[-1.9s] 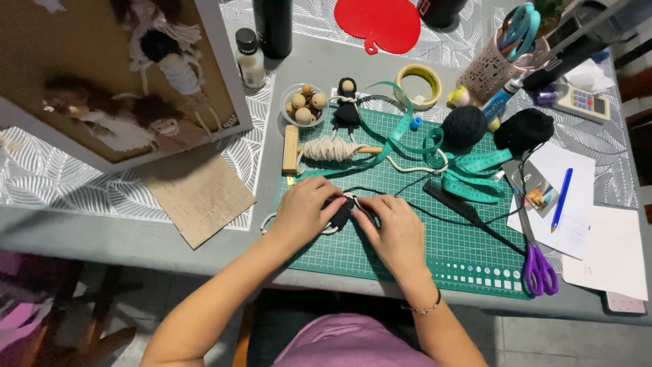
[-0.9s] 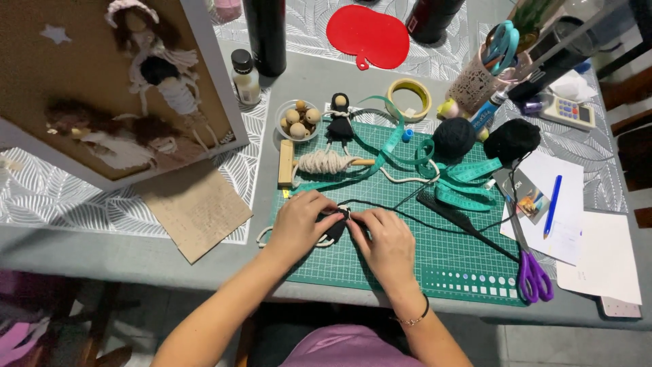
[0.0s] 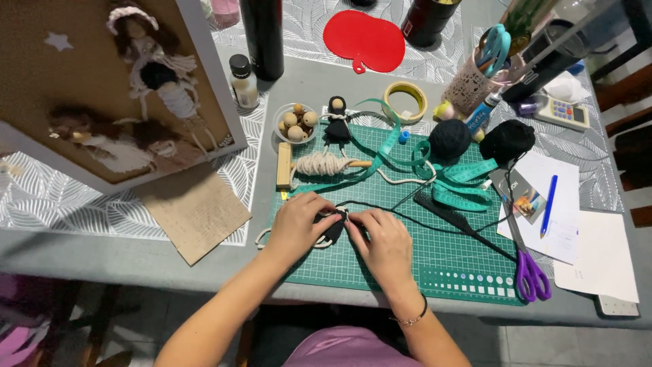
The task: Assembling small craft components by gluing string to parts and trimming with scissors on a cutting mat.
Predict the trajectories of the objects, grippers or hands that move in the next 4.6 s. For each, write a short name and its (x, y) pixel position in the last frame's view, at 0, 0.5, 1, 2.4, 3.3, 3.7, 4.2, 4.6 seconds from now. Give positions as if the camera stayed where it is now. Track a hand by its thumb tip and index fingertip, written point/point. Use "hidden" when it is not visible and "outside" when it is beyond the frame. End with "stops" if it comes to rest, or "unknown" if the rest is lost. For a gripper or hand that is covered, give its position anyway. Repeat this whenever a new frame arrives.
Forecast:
black knotted doll body with white cord legs: (333, 227) (333, 229) (334, 228) (297, 261) stops
short white cord: (345, 213) (345, 213) (346, 214) (558, 284) (471, 271) (451, 269) (457, 257) (457, 281)
black yarn strand: (418, 221) (418, 221) (418, 221) (446, 225) (492, 213) (440, 227) (381, 204) (379, 205)
left hand: (338, 217)/(334, 210) (339, 217)/(334, 211) (339, 217)/(334, 210) (431, 218)/(439, 224) (447, 222)/(451, 227) (418, 224)/(419, 227) (345, 202)/(341, 194) (313, 187)/(311, 193)
right hand: (348, 224)/(350, 219) (349, 223)/(350, 219) (349, 224)/(351, 219) (471, 206)/(471, 197) (512, 196)/(524, 189) (421, 235)/(419, 221) (412, 219)/(405, 214) (406, 216)/(400, 212)

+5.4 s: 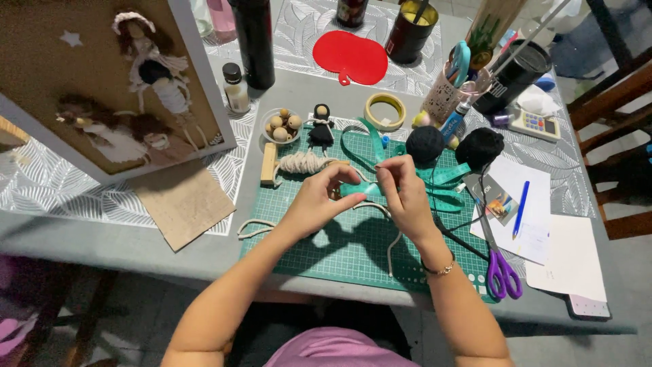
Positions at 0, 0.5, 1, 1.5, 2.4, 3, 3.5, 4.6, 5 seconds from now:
green measuring tape: (375, 175) (384, 168) (383, 169) (380, 173) (382, 174) (371, 185) (372, 190) (336, 162) (327, 165)
black yarn strand: (381, 169) (373, 183) (369, 185) (369, 183) (363, 184) (367, 182) (353, 177) (315, 153) (306, 158)
left hand: (364, 197)/(357, 179) (371, 187)/(371, 173) (369, 191)/(375, 174) (364, 181)/(371, 177) (358, 173)/(366, 168) (356, 177)/(365, 173) (316, 155)/(325, 151) (205, 137)/(215, 132) (170, 153)/(179, 150)
right hand: (381, 172)/(380, 167) (381, 185)/(376, 181) (373, 186)/(370, 184) (372, 199)/(374, 173) (346, 214)/(355, 185) (372, 195)/(372, 165) (385, 196)/(378, 207) (411, 172)/(411, 177) (430, 165)/(425, 174)

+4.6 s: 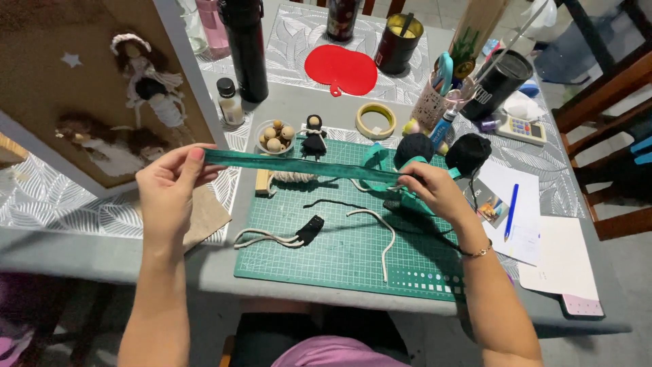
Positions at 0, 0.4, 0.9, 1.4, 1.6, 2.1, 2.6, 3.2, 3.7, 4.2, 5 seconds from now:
green measuring tape: (326, 169) (318, 173) (298, 176) (346, 173) (363, 181) (368, 180) (368, 184) (353, 172) (347, 169) (343, 173) (305, 191)
black yarn strand: (306, 161) (297, 166) (288, 171) (346, 180) (357, 189) (359, 201) (356, 205) (353, 165) (347, 163) (346, 168) (381, 182)
round dark yarn ball: (415, 150) (415, 150) (423, 156) (427, 160) (429, 162) (434, 168) (434, 168) (429, 160) (425, 155) (409, 141) (406, 137)
left hand: (198, 149)/(208, 144) (165, 165)/(174, 162) (100, 175)/(113, 174) (237, 163)/(246, 156) (317, 174)/(330, 168) (364, 167)/(368, 164) (368, 179)/(357, 183) (294, 165)/(288, 173) (266, 161)/(262, 169) (261, 164)/(254, 170) (379, 183)/(378, 183)
right hand: (400, 177)/(400, 182) (418, 170)/(414, 178) (432, 170)/(426, 174) (440, 169)/(433, 171) (409, 172)/(404, 174) (370, 173)/(367, 178) (375, 178)/(373, 181) (418, 169)/(412, 177) (427, 168)/(421, 176) (426, 173)/(421, 178) (385, 182)/(382, 182)

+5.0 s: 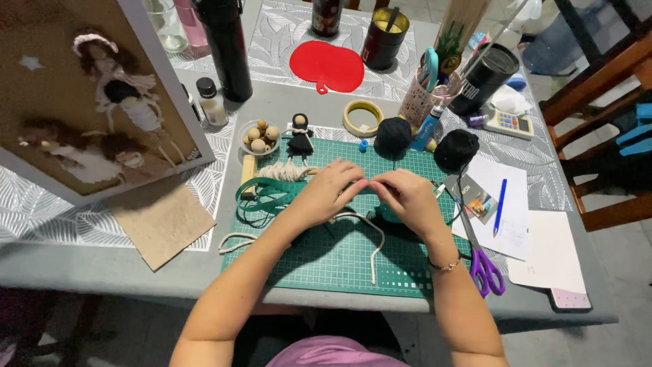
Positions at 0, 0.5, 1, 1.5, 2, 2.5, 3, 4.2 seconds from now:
green measuring tape: (290, 195) (361, 186) (359, 182) (360, 189) (353, 192) (361, 183) (357, 180) (303, 197)
left hand: (366, 185)/(365, 184) (348, 180)/(342, 184) (336, 173)/(328, 179) (350, 180)/(349, 172) (365, 190)/(365, 186) (344, 176)/(342, 172) (331, 173)/(329, 169) (377, 182)/(376, 180)
right hand: (372, 184)/(369, 183) (383, 182)/(378, 184) (394, 180)/(387, 182) (380, 184)/(377, 185) (371, 189)/(369, 189) (389, 180)/(386, 181) (398, 179)/(394, 179) (418, 185)/(417, 167)

